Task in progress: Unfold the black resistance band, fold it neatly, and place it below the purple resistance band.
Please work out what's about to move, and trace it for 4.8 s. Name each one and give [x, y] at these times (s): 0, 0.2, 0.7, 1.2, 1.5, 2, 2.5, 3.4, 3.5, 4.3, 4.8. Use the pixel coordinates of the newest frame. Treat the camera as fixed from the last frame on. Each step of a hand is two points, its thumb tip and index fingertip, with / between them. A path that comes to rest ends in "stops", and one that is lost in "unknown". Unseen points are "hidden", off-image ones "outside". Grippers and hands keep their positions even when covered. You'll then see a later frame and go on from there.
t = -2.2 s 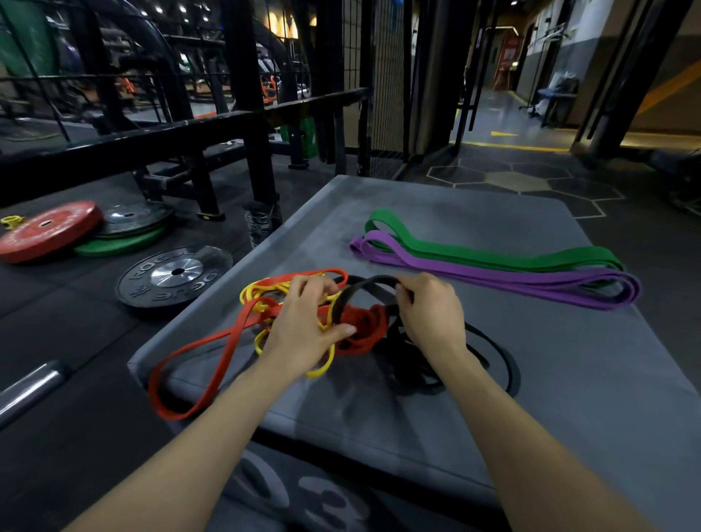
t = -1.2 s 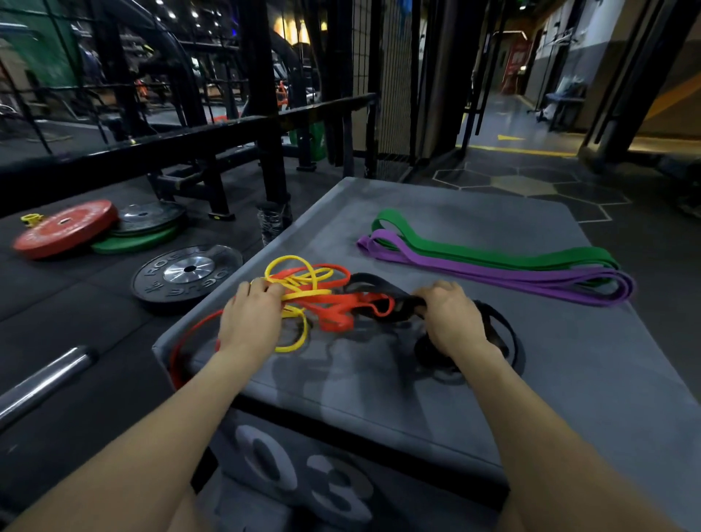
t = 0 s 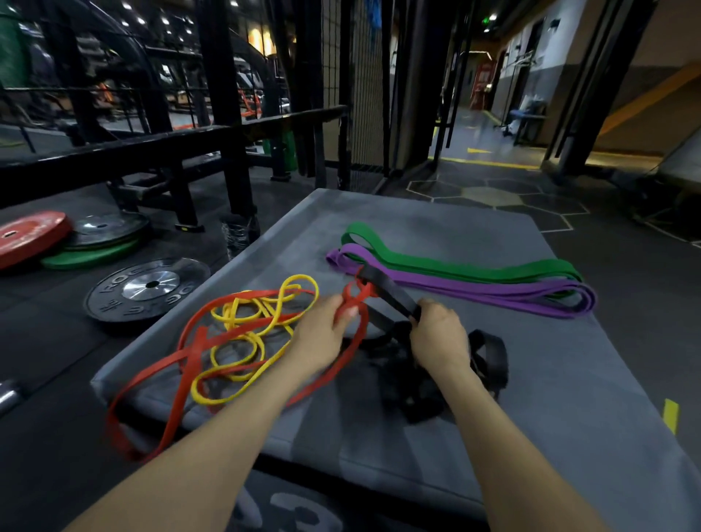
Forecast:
black resistance band: [416, 356] [412, 347] [418, 347] [400, 336] [398, 339] [391, 344] [412, 355] [431, 352] [429, 353] [491, 364] [484, 366]
red resistance band: [225, 351] [226, 354] [194, 357] [222, 345] [216, 341] [227, 372] stops
left hand: [351, 304]/[350, 310] [298, 282]/[302, 291] [326, 320]/[317, 338] [261, 318]/[225, 296] [273, 302]/[250, 315] [334, 345]/[322, 296] [367, 344]/[356, 336] [427, 378]/[411, 378] [439, 419]/[424, 391] [543, 149]/[551, 150] [524, 284]/[496, 243]
right hand: [424, 320]/[419, 316] [419, 318]/[411, 310] [376, 300]/[381, 294] [409, 305]/[413, 299] [404, 307]/[409, 302] [372, 321]/[388, 296] [445, 348]/[452, 308] [536, 307]/[515, 308] [536, 309]/[515, 312] [490, 258]/[494, 267] [553, 203]/[540, 243]

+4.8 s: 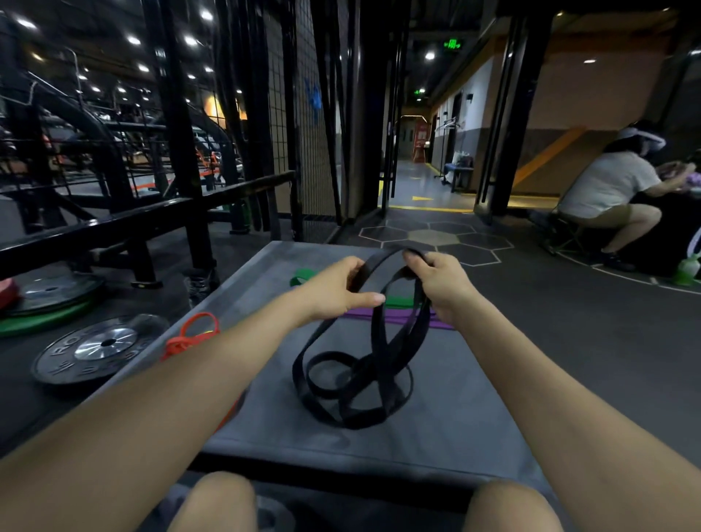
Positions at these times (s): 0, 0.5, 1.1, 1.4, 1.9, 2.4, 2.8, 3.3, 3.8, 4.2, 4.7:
black resistance band: [372, 356] [367, 337] [355, 324] [379, 357] [370, 379] [369, 378] [374, 371] [363, 356] [360, 311] [333, 244] [337, 216]
left hand: [385, 299]/[373, 276] [375, 275]/[374, 273] [295, 175]/[298, 168] [316, 229]/[319, 220] [329, 297]/[339, 325] [350, 350]/[339, 339] [365, 329]/[357, 315] [351, 283]/[353, 274] [340, 169]/[346, 166] [317, 39]/[300, 41] outside
right hand: [401, 250]/[403, 274] [417, 223]/[413, 242] [405, 186]/[415, 195] [410, 255]/[415, 280] [397, 327]/[394, 323] [395, 354]/[390, 342] [391, 323]/[390, 327] [378, 233]/[376, 238] [377, 149]/[373, 153] [333, 96]/[321, 71] [313, 39]/[313, 44]

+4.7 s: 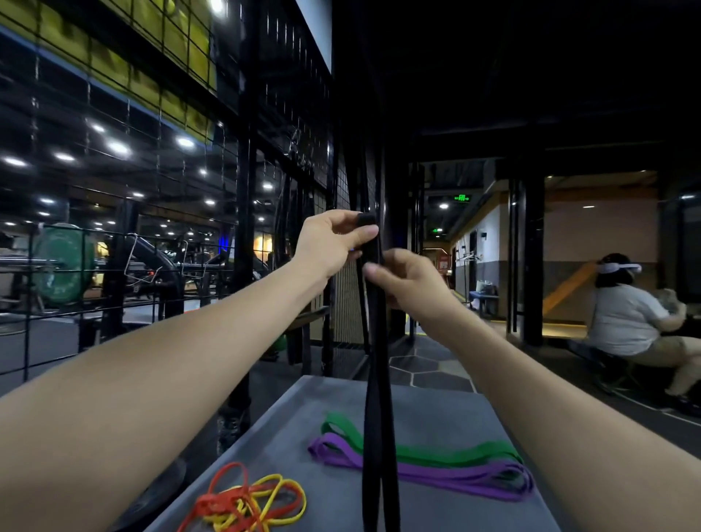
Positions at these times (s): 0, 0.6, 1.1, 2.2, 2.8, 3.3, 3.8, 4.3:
black resistance band: [379, 389] [413, 374] [401, 458] [405, 465] [394, 466] [404, 451] [396, 470] [369, 461]
left hand: [375, 226]/[371, 217] [296, 248]/[294, 242] [366, 365]/[355, 336] [309, 385]/[308, 389] [371, 315]/[380, 325] [364, 393]/[365, 387] [355, 316]/[361, 337] [364, 319]/[364, 322]
right hand: [364, 266]/[363, 267] [391, 345]/[393, 351] [376, 346]/[365, 340] [408, 315]/[415, 319] [389, 340]/[392, 337] [399, 335]/[403, 339] [382, 355]/[384, 349] [383, 281]/[369, 275]

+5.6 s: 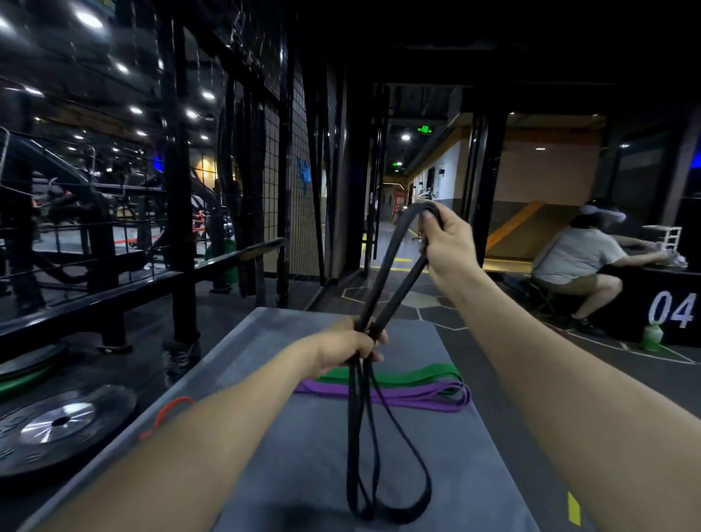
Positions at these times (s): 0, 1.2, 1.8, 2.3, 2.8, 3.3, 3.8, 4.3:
black resistance band: [367, 362] [360, 392] [368, 402] [365, 406] [355, 401] stops
left hand: [365, 352]/[384, 344] [344, 397]/[342, 390] [343, 405]/[358, 395] [341, 406]/[362, 401] [343, 409]/[354, 409] [297, 392]/[308, 383] [280, 397]/[289, 396] [281, 389]/[289, 391]
right hand: [426, 214]/[410, 205] [445, 407]/[441, 395] [468, 414]/[461, 404] [468, 426]/[460, 402] [370, 421]/[362, 422] [371, 409]/[359, 396] [374, 438]/[365, 417] [375, 417]/[364, 413]

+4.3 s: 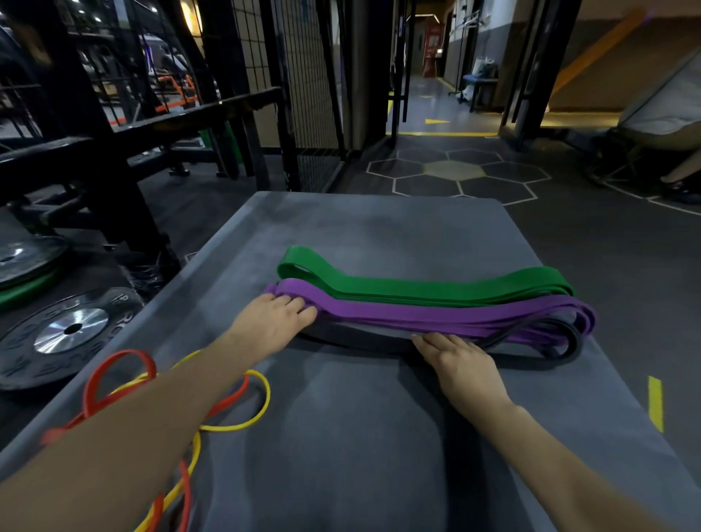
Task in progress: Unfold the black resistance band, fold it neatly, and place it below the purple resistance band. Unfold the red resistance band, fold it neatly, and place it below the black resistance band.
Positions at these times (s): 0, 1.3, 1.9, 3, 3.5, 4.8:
black resistance band: [405, 343] [403, 348] [410, 349] [405, 352] [369, 378] [369, 378]
red resistance band: [153, 428] [153, 428] [153, 428] [153, 428] outside outside
yellow resistance band: [197, 433] [197, 433] [197, 433] [197, 433] [197, 433] [86, 496]
left hand: [286, 321]/[300, 320] [291, 355]/[286, 325] [284, 338]/[299, 339] [280, 357]/[290, 325] [106, 493]/[118, 442] outside
right hand: [438, 362]/[417, 348] [441, 361]/[421, 333] [433, 379]/[422, 354] [428, 392]/[416, 352] [240, 462]/[245, 418] [137, 417]/[123, 405]

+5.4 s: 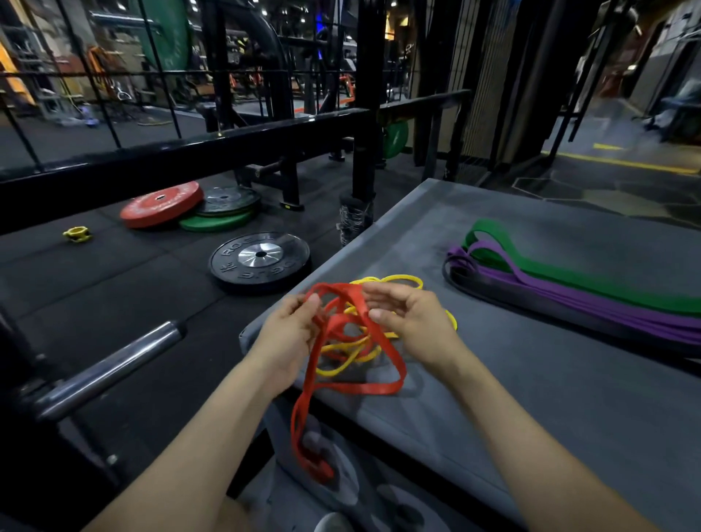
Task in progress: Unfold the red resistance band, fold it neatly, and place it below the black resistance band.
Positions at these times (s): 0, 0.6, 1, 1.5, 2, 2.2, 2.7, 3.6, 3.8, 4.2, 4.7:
red resistance band: [334, 356] [317, 356] [288, 308] [279, 277] [315, 252] [337, 217] [403, 247] [418, 326] [434, 303] [464, 278] [433, 273]
yellow resistance band: [370, 327] [372, 318] [369, 312] [411, 281] [395, 317] stops
left hand: [323, 292]/[330, 300] [298, 293]/[293, 294] [266, 224]/[268, 224] [234, 157]/[236, 154] [300, 78]/[301, 72] outside [359, 107]/[396, 87] [422, 201]/[394, 195] [520, 160]/[518, 136] [393, 267]/[399, 263] [444, 83]/[442, 83]
right hand: [373, 317]/[360, 284] [371, 346]/[376, 291] [359, 351]/[361, 318] [426, 279]/[424, 277] [343, 209]/[355, 182] [341, 117]/[342, 98] [539, 165]/[567, 132] [624, 27]/[588, 60] outside outside [506, 196]/[550, 222]

